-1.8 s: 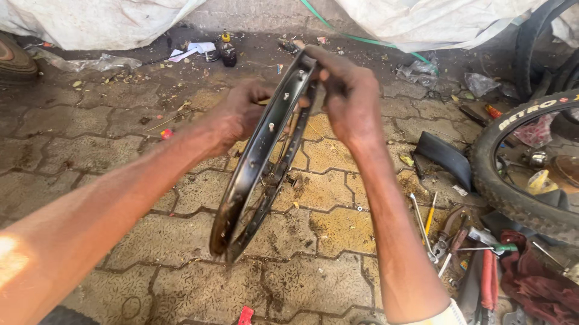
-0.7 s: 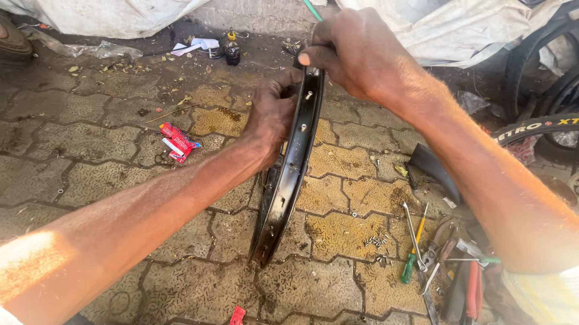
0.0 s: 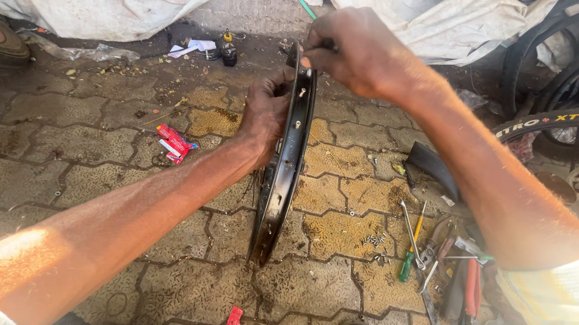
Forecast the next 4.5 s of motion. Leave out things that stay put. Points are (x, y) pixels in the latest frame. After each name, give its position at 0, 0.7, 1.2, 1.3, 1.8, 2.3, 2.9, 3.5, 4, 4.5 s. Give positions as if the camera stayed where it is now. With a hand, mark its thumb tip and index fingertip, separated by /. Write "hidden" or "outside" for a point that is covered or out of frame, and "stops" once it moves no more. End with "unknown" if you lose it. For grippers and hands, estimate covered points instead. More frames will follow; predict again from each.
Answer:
left hand: (305, 88)/(308, 84) (307, 90)/(312, 85) (307, 87)/(313, 85) (306, 86)/(311, 84) (306, 86)/(311, 85) (304, 85)/(309, 82) (284, 112)/(294, 108) (293, 112)/(295, 102) (291, 114)/(297, 112) (292, 114)/(298, 114)
right hand: (308, 57)/(311, 53) (316, 63)/(321, 62) (321, 65)/(317, 62) (318, 67)/(317, 60) (307, 60)/(315, 56) (315, 75)/(313, 73) (319, 70)/(326, 68) (312, 70)/(312, 72) stops

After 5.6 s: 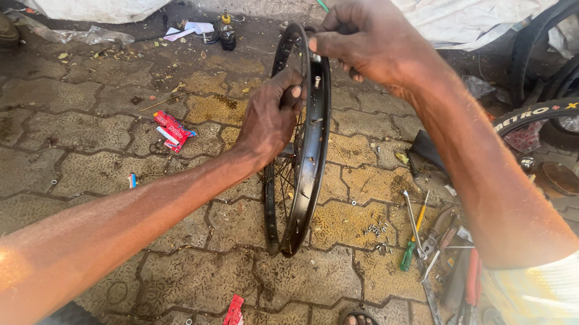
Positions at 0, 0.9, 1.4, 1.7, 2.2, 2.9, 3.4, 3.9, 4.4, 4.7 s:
left hand: (292, 96)/(301, 100) (298, 88)/(303, 98) (344, 125)/(313, 73) (338, 123)/(321, 82) (338, 92)/(330, 76) (343, 100)/(322, 70) (345, 101)/(324, 71) (339, 98)/(320, 63) (342, 101)/(321, 69) (345, 101)/(324, 68)
right hand: (315, 47)/(321, 53) (322, 51)/(323, 55) (322, 50)/(326, 54) (333, 49)/(333, 52) (337, 47)/(337, 49) (342, 48)/(337, 46) (340, 47)/(346, 52) (341, 42)/(349, 51) (342, 46)/(343, 48) (346, 46)/(344, 44)

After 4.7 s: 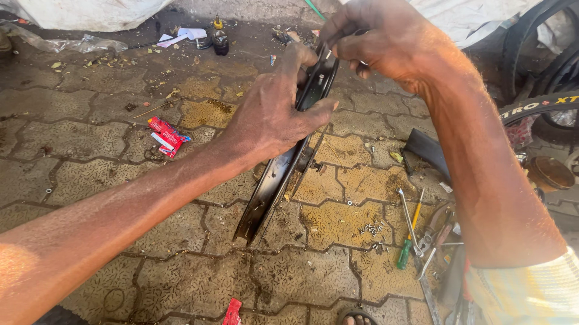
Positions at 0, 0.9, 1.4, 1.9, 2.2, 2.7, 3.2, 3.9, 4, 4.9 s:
black spoked bicycle wheel: (289, 144) (279, 140) (252, 123) (259, 128) (263, 133) (267, 136) stops
round silver spoke wrench: hidden hidden hidden (334, 154) (331, 144) (326, 143) (324, 140) (307, 112) (304, 114) (281, 99)
left hand: (332, 104)/(311, 71) (327, 79)/(320, 64) (257, 53)/(261, 51) (271, 39)/(276, 43) (290, 64)/(285, 76) (285, 62)/(289, 81) (287, 69)/(295, 77) (284, 71)/(283, 81) stops
right hand: (331, 49)/(330, 48) (384, 85)/(384, 87) (369, 211)/(369, 210) (334, 159)/(330, 143) (332, 149)/(333, 123) (312, 162)/(327, 128) (317, 159)/(329, 128) (296, 129)/(313, 102) (290, 129)/(313, 104) (274, 113)/(274, 91)

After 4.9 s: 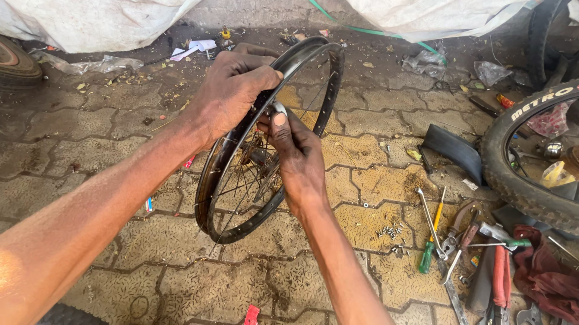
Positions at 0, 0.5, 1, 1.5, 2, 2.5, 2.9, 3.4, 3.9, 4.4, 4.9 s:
round silver spoke wrench: (279, 109) (279, 97) (288, 102) (282, 98) (279, 105) (281, 113) (283, 106) (282, 107) (288, 109) (293, 112) (286, 109)
left hand: (275, 79)/(278, 88) (276, 76)/(278, 88) (287, 77)/(288, 77) (281, 66)/(290, 65) (283, 68)/(290, 79) (274, 54)/(278, 86) (274, 56)/(281, 72) (292, 65)/(287, 67) (293, 70)/(290, 73) (296, 69)/(297, 70) (301, 71)/(292, 75)
right hand: (272, 124)/(272, 102) (276, 115)/(281, 96) (290, 89)/(280, 90) (281, 93)/(281, 81) (288, 101)/(284, 99) (276, 123)/(280, 103) (294, 102)/(285, 96) (298, 98)/(285, 101) (290, 107)/(286, 101) (286, 118)/(288, 104) (289, 110)/(285, 97)

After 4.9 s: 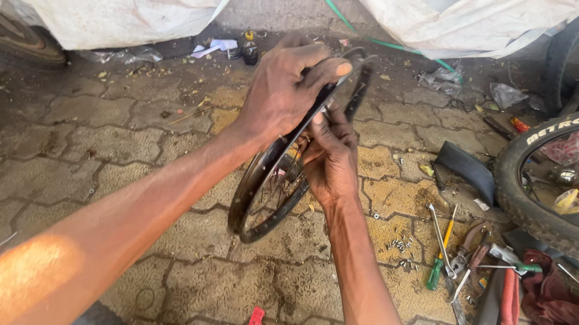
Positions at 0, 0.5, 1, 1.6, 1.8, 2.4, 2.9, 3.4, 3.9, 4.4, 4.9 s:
round silver spoke wrench: (322, 110) (328, 105) (327, 105) (333, 105) (333, 105) (331, 105) (337, 103) (334, 104) (338, 107) (343, 109) (348, 111)
left hand: (344, 73)/(332, 77) (341, 65)/(337, 74) (335, 57)/(332, 70) (342, 63)/(334, 76) (342, 56)/(340, 67) (341, 56)/(334, 74) (346, 59)/(333, 80) (343, 61)/(336, 73) (343, 58)/(331, 70) (334, 53)/(334, 60) (349, 72)/(345, 78)
right hand: (325, 111)/(322, 98) (334, 110)/(322, 103) (336, 103)/(323, 97) (331, 101)/(326, 96) (338, 106)/(323, 99) (334, 106)/(322, 100) (333, 108)/(323, 94) (335, 98)/(323, 86) (327, 109)/(323, 106) (308, 126)/(311, 113) (329, 110)/(328, 98)

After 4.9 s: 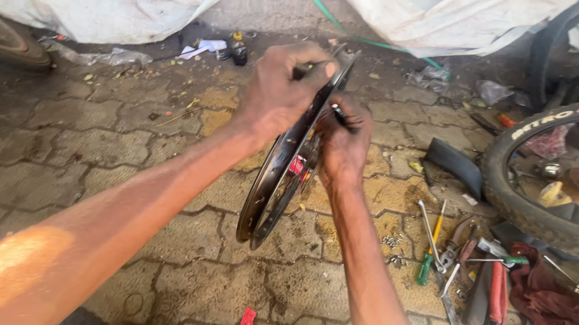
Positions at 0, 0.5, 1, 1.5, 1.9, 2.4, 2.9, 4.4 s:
black spoked bicycle wheel: (292, 151) (294, 147) (292, 146) (290, 146) (290, 146) (291, 146) (292, 146) (285, 138)
left hand: (336, 71)/(332, 77) (339, 68)/(324, 70) (348, 67)/(326, 66) (349, 72)/(318, 69) (346, 69)/(314, 64) (339, 72)/(323, 67) (342, 70)/(323, 64) (333, 61)/(325, 61)
right hand: (318, 110)/(317, 97) (313, 106)/(312, 98) (309, 104)/(308, 100) (309, 101)/(308, 98) (307, 102)/(306, 100) (307, 101)/(306, 99) (310, 101)/(308, 98) (387, 230)/(382, 233)

